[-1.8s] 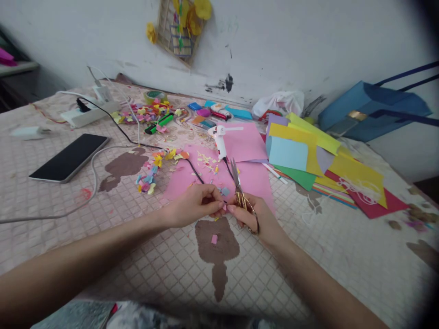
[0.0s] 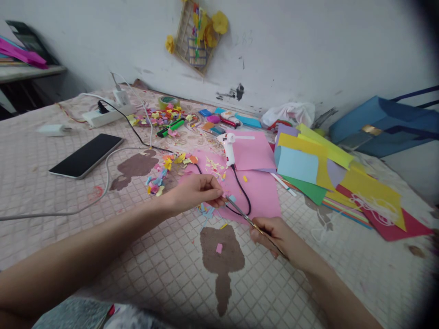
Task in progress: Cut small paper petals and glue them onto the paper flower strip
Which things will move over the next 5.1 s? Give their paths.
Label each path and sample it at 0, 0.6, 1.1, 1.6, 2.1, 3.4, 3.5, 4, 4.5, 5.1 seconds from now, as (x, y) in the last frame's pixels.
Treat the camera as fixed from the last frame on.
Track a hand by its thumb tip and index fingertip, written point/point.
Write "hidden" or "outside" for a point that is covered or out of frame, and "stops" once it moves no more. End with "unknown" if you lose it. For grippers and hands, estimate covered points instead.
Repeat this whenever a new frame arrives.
gold-handled scissors: (252, 223) (250, 222) (246, 220) (244, 220) (244, 219) (243, 218) (243, 219) (244, 219) stops
right hand: (248, 231)/(263, 244) (247, 231)/(256, 242) (243, 225)/(245, 241) (240, 224)/(243, 239) (239, 223)/(243, 238) (239, 221)/(245, 239) (238, 222)/(245, 239) (239, 223)/(246, 239) (241, 222)/(246, 239) (242, 224)/(249, 242)

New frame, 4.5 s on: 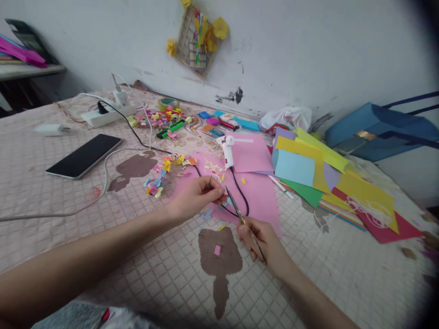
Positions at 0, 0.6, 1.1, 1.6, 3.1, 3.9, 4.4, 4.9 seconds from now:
gold-handled scissors: (243, 220) (244, 223) (244, 223) (245, 222) (248, 215) (249, 215) (251, 203) (240, 199)
small pink paper piece: (217, 249) (217, 249) (217, 249) (217, 249) (217, 249) (217, 248) (228, 215) (227, 209)
left hand: (227, 191)/(223, 194) (227, 192)/(223, 196) (225, 193)/(222, 197) (224, 193)/(221, 196) (189, 175)/(190, 174) (217, 249)/(223, 256) (232, 217)/(230, 212) (230, 211)/(229, 206)
right hand: (239, 223)/(244, 241) (241, 226)/(247, 244) (239, 226)/(249, 244) (240, 224)/(249, 242) (243, 219)/(245, 235) (242, 219)/(245, 234) (240, 209)/(241, 219) (228, 210)/(231, 213)

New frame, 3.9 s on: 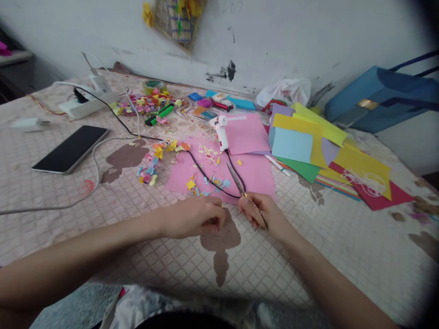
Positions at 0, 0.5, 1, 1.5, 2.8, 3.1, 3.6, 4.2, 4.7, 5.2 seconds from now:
gold-handled scissors: (244, 195) (246, 183) (235, 180) (235, 181) (236, 182) (237, 179) (237, 179) (238, 194) (234, 197) (234, 198)
small pink paper piece: (215, 227) (222, 195) (222, 190) (222, 194) (223, 195) (224, 194) (224, 193) (219, 179) (216, 171) (215, 171)
left hand: (215, 228)/(220, 234) (226, 197)/(225, 193) (225, 191)/(223, 188) (227, 193)/(222, 196) (228, 195)/(222, 198) (227, 194)/(220, 199) (227, 194)/(222, 199) (220, 177)/(215, 181) (217, 173)/(212, 177) (217, 172)/(213, 177)
right hand: (237, 198)/(241, 212) (235, 189)/(237, 198) (223, 191)/(226, 194) (226, 193)/(227, 197) (225, 192)/(225, 198) (227, 188)/(228, 198) (229, 185)/(231, 199) (235, 196)/(230, 213) (229, 200)/(232, 216) (229, 201)/(233, 216)

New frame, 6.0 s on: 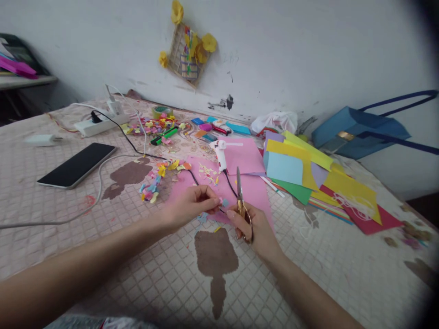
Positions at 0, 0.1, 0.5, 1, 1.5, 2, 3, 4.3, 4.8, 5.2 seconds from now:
gold-handled scissors: (241, 203) (239, 201) (239, 203) (235, 209) (228, 216) (228, 216) (228, 216) (242, 202) stops
small pink paper piece: (222, 206) (224, 209) (225, 213) (221, 197) (216, 190) (216, 191) (217, 190) (223, 205) (226, 214) (223, 204)
left hand: (222, 202)/(218, 205) (225, 208)/(220, 211) (226, 209)/(222, 215) (221, 197)/(217, 202) (216, 191)/(213, 195) (217, 191)/(214, 195) (217, 191)/(213, 195) (224, 205)/(220, 208) (229, 215)/(223, 218) (225, 203)/(221, 208)
right hand: (228, 212)/(230, 219) (227, 212)/(226, 215) (228, 214)/(228, 218) (232, 210)/(229, 227) (221, 219)/(226, 235) (221, 220)/(225, 234) (222, 219)/(227, 235) (229, 212)/(229, 217) (229, 211)/(229, 218) (237, 206)/(229, 220)

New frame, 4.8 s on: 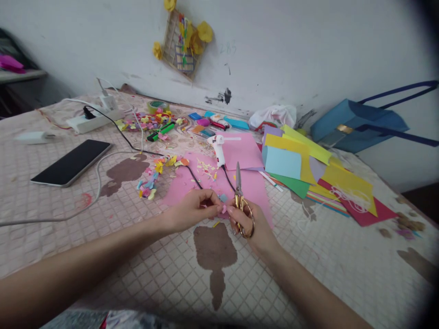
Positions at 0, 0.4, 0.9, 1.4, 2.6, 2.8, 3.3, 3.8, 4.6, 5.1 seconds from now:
gold-handled scissors: (239, 197) (238, 198) (227, 210) (227, 211) (226, 210) (235, 202) (241, 197) (242, 196) (230, 208) (229, 212)
small pink paper piece: (224, 209) (221, 199) (215, 186) (214, 186) (214, 186) (218, 194) (225, 205) (224, 205) (216, 187) (214, 186)
left hand: (228, 210)/(221, 213) (222, 198)/(219, 203) (215, 187)/(212, 192) (215, 187)/(212, 192) (214, 187)/(212, 191) (219, 192)/(216, 198) (223, 205)/(226, 203) (224, 207)/(223, 207) (216, 188)/(213, 193) (214, 187)/(211, 192)
right hand: (227, 206)/(228, 213) (235, 201)/(228, 215) (222, 213)/(224, 229) (221, 214)/(223, 229) (220, 213)/(224, 229) (226, 207)/(228, 220) (228, 208)/(232, 213) (229, 205)/(231, 212) (226, 210)/(225, 225) (222, 214)/(225, 229)

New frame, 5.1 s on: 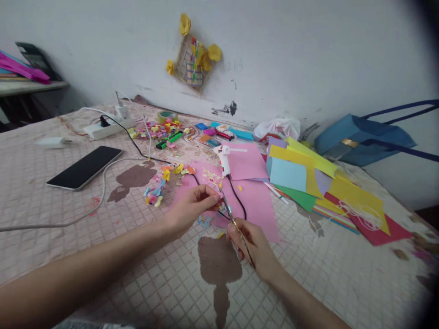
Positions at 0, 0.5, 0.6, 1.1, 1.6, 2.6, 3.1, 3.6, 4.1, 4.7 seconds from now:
gold-handled scissors: (235, 223) (234, 224) (234, 224) (234, 223) (234, 222) (237, 220) (239, 213) (244, 210) (240, 218) (237, 224)
small pink paper piece: (221, 196) (221, 195) (221, 196) (221, 195) (221, 195) (221, 197) (228, 225) (229, 222) (224, 203) (221, 197)
left hand: (221, 197)/(218, 201) (221, 197)/(217, 200) (221, 197)/(217, 200) (221, 197)/(217, 200) (221, 197)/(218, 201) (224, 200)/(219, 203) (229, 232)/(226, 235) (232, 225)/(229, 226) (226, 206)/(222, 209) (223, 199)/(219, 203)
right hand: (228, 225)/(231, 241) (228, 224)/(231, 241) (228, 224)/(231, 241) (228, 225)/(232, 242) (228, 223)/(231, 241) (233, 221)/(232, 239) (229, 225)/(231, 230) (232, 221)/(233, 227) (236, 219)/(233, 235) (230, 226)/(239, 242)

